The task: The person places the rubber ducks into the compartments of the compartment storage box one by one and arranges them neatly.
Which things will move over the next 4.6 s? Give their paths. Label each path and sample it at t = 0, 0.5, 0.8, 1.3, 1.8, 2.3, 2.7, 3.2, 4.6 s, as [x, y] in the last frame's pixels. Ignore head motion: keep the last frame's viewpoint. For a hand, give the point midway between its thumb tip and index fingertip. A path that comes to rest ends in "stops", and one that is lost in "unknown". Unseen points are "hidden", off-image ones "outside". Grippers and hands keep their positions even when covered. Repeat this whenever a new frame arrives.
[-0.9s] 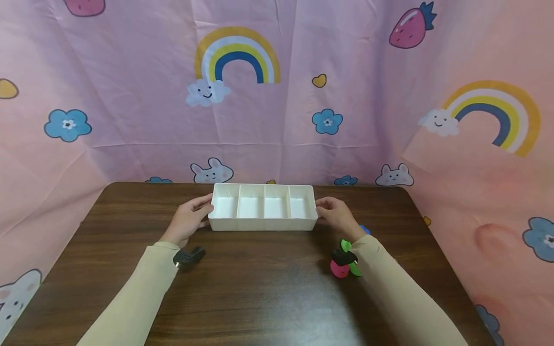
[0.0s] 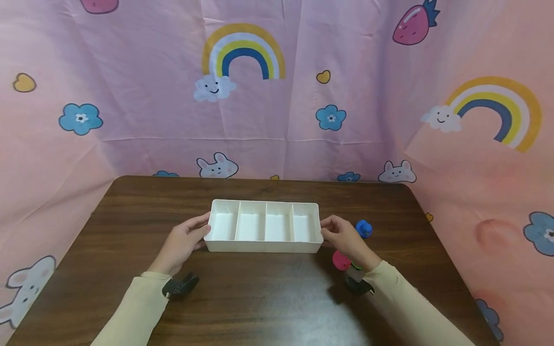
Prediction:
blue rubber duck: [364, 229] [364, 229] [364, 229] [363, 228] [363, 228] [365, 227] [363, 216] [314, 203] [223, 230]
right hand: [311, 230] [313, 235] [338, 220] [356, 229] [357, 228] [358, 227] [356, 216] [308, 206] [214, 229]

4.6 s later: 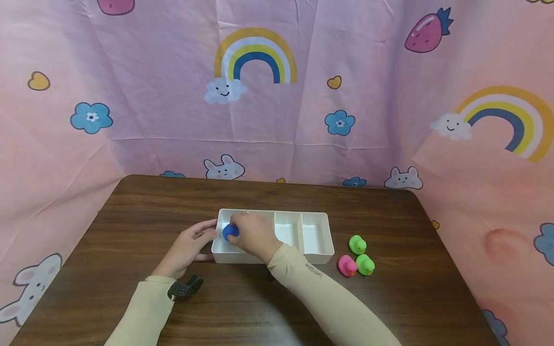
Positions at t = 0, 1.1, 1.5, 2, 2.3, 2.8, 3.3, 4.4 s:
green rubber duck: [357, 245] [357, 245] [357, 245] [357, 245] [357, 245] [357, 244] [357, 244] [355, 231]
right hand: [221, 231] [226, 221] [291, 210] [347, 237] [349, 245] [349, 247] [349, 246] [347, 231]

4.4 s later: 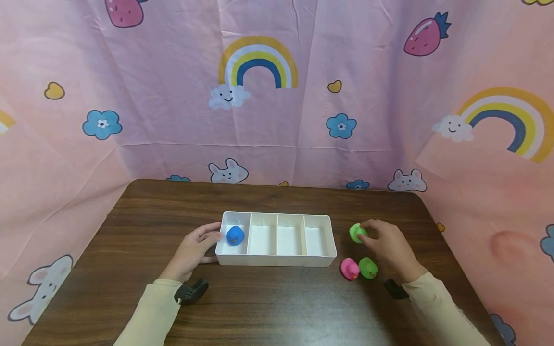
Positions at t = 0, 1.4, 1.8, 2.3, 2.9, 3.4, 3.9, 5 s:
green rubber duck: [357, 233] [266, 232] [263, 236] stops
right hand: [350, 233] [254, 230] [251, 235] [249, 236] [250, 236] [260, 226] [326, 213] [357, 271]

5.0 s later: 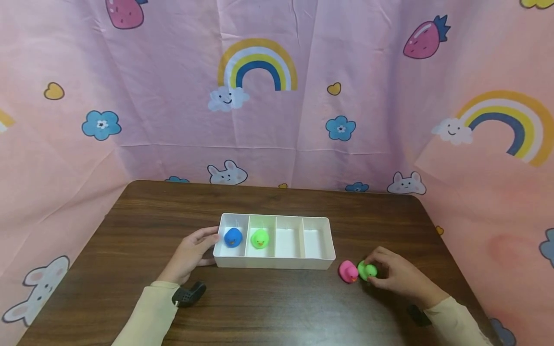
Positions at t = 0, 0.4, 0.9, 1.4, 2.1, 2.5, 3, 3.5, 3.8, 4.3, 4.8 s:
green rubber duck: [367, 270] [366, 266] [365, 263] [367, 253] [362, 234] [346, 225] [314, 223] [296, 230] [291, 233] [288, 239] [289, 239]
right hand: [356, 273] [355, 267] [355, 265] [359, 255] [355, 236] [340, 227] [307, 225] [287, 233] [281, 236] [279, 239] [279, 240]

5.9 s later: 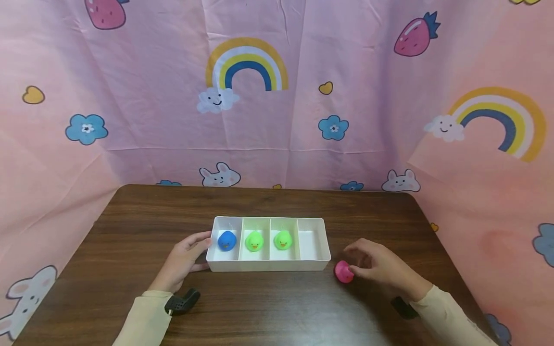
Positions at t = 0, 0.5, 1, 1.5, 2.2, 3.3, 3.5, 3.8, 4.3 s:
pink rubber duck: [344, 272] [344, 273] [344, 273] [343, 271] [347, 263] [313, 235] [309, 239] stops
right hand: [338, 260] [339, 276] [338, 275] [339, 277] [342, 269] [307, 240] [304, 241] stops

